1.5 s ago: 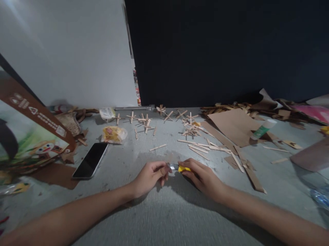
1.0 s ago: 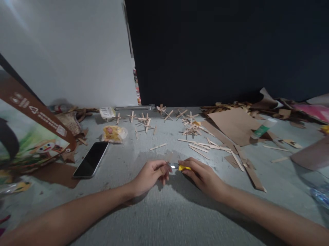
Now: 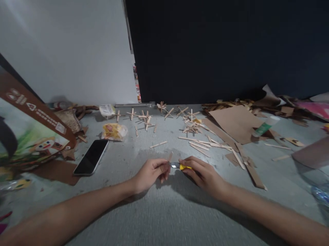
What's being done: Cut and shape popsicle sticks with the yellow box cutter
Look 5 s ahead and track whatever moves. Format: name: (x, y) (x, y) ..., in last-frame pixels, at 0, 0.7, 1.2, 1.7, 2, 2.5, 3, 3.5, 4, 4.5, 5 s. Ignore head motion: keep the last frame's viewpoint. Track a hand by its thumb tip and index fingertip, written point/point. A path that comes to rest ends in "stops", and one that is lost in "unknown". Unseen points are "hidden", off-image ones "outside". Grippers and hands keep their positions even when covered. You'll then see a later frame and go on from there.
left hand: (174, 164)/(166, 175) (173, 163)/(166, 174) (172, 162)/(166, 173) (173, 162)/(170, 172) (172, 162)/(170, 172) (169, 158)/(167, 167) (169, 159)/(168, 168) (173, 164)/(168, 173) (173, 165)/(168, 174) (172, 164)/(168, 173) (170, 162)/(169, 172)

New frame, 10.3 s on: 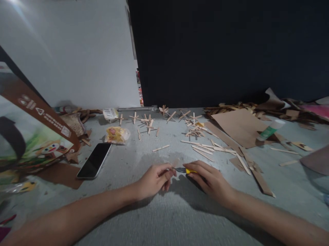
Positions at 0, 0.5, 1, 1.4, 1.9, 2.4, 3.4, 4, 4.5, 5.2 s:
left hand: (176, 170)/(173, 179) (177, 171)/(173, 181) (176, 173)/(169, 183) (178, 175)/(168, 186) (173, 165)/(168, 179) (175, 166)/(171, 179) (177, 172)/(170, 183) (175, 168)/(169, 181) (177, 173)/(172, 183) (178, 173)/(173, 183)
right hand: (190, 173)/(181, 168) (191, 174)/(179, 166) (191, 175)/(178, 165) (190, 175)/(177, 165) (190, 169)/(179, 162) (189, 171)/(179, 164) (189, 174)/(177, 165) (189, 173)/(177, 164) (189, 174)/(176, 165) (187, 174)/(180, 165)

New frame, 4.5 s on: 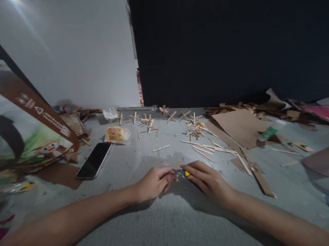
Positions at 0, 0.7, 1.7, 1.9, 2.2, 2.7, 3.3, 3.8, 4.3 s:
yellow box cutter: (188, 174) (189, 171) (189, 170) (189, 170) (191, 166) (188, 171) (189, 169) stops
wooden popsicle stick: (173, 171) (172, 166) (172, 166) (172, 165) (172, 167) (173, 166) stops
right hand: (190, 174)/(177, 165) (188, 174)/(180, 165) (188, 172)/(183, 164) (188, 172)/(183, 164) (189, 168)/(184, 161) (190, 173)/(178, 165) (190, 172)/(180, 164) stops

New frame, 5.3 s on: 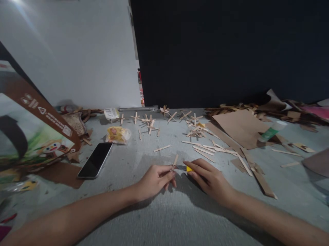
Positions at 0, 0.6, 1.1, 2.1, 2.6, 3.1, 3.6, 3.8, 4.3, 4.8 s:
left hand: (180, 172)/(176, 184) (179, 170)/(180, 180) (179, 170)/(175, 185) (179, 171)/(174, 180) (178, 169)/(175, 179) (178, 168)/(175, 176) (177, 170)/(174, 152) (178, 173)/(176, 153) (176, 172)/(176, 157) (169, 172)/(174, 163)

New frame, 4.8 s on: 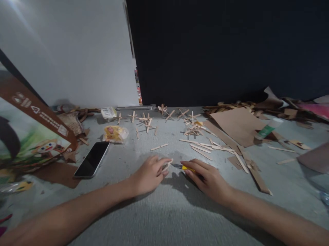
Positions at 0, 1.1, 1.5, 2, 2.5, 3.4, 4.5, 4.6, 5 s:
left hand: (166, 171)/(172, 161) (165, 164)/(170, 159) (168, 173)/(172, 166) (173, 182)/(172, 168) stops

